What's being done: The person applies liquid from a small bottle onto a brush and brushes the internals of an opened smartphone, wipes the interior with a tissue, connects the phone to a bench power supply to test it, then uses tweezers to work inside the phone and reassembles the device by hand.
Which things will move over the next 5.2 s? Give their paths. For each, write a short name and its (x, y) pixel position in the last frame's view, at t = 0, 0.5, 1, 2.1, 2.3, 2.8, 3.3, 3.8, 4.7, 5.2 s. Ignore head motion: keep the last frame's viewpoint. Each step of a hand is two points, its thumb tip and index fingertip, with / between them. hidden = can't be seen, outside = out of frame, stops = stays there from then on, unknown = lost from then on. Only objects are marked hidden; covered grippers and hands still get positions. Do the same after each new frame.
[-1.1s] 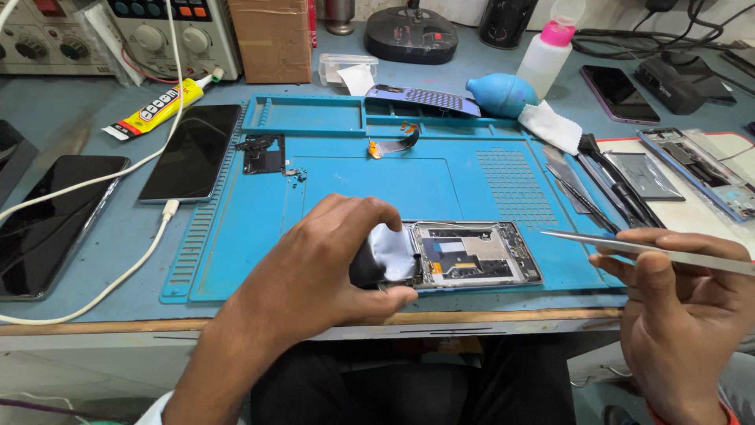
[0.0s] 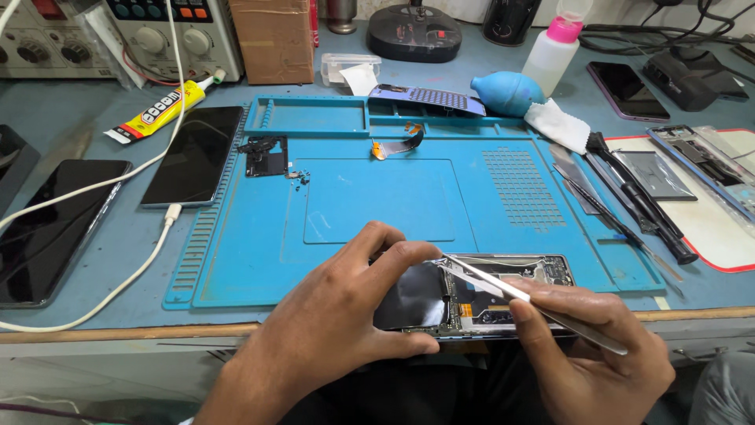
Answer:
opened smartphone with black flap: (478, 296) (481, 297) (484, 295) (481, 289) (481, 288) (479, 287) (480, 284) (483, 284) (479, 281) (481, 275)
silver metal tweezers: (533, 302) (531, 292) (496, 335) (524, 315) (519, 312) (504, 324) (510, 303) (501, 306) (505, 284) (530, 318)
left hand: (432, 353)/(429, 253) (435, 355)/(433, 250) (437, 351)/(432, 248) (436, 247)/(432, 245) (437, 248)/(434, 242) (436, 254)/(433, 242) (433, 252)/(434, 242) (431, 250)/(432, 240) (444, 255)/(431, 237) (439, 241)/(437, 232)
right hand: (520, 302)/(537, 291) (517, 296)/(535, 282) (479, 332)/(490, 313) (508, 312)/(520, 292) (505, 311)/(515, 290) (491, 323)/(501, 306) (503, 309)/(516, 290) (503, 314)/(513, 301) (510, 296)/(522, 277) (551, 339)/(557, 326)

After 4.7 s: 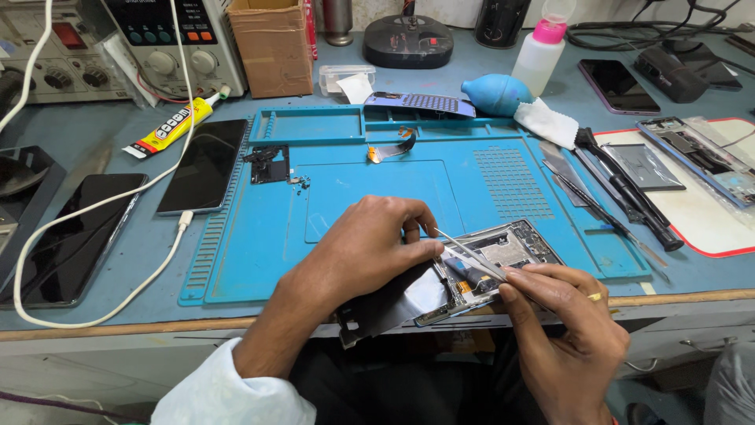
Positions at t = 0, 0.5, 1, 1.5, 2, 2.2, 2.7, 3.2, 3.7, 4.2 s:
opened smartphone with black flap: (474, 273) (477, 268) (466, 251) (462, 252) (462, 252) (462, 252) (474, 249) (473, 259) (447, 238) (441, 241)
silver metal tweezers: (495, 273) (520, 304) (423, 311) (446, 314) (525, 300) (593, 292) (594, 226) (587, 238) (526, 212) (533, 226)
left hand: (440, 249)/(428, 233) (435, 236)/(434, 229) (430, 218)/(424, 213) (447, 205)/(437, 204) (464, 184)/(456, 181) (441, 182)/(430, 179) (508, 301)/(504, 219) (482, 300)/(494, 241) (464, 278)/(469, 218) (467, 278)/(449, 224)
right hand: (505, 286)/(514, 267) (544, 325)/(550, 313) (453, 323)/(453, 306) (481, 330)/(481, 316) (555, 315)/(549, 309) (613, 304)/(616, 301) (595, 234)/(609, 235) (585, 250)/(585, 230) (539, 223)/(543, 203) (468, 123)/(471, 108)

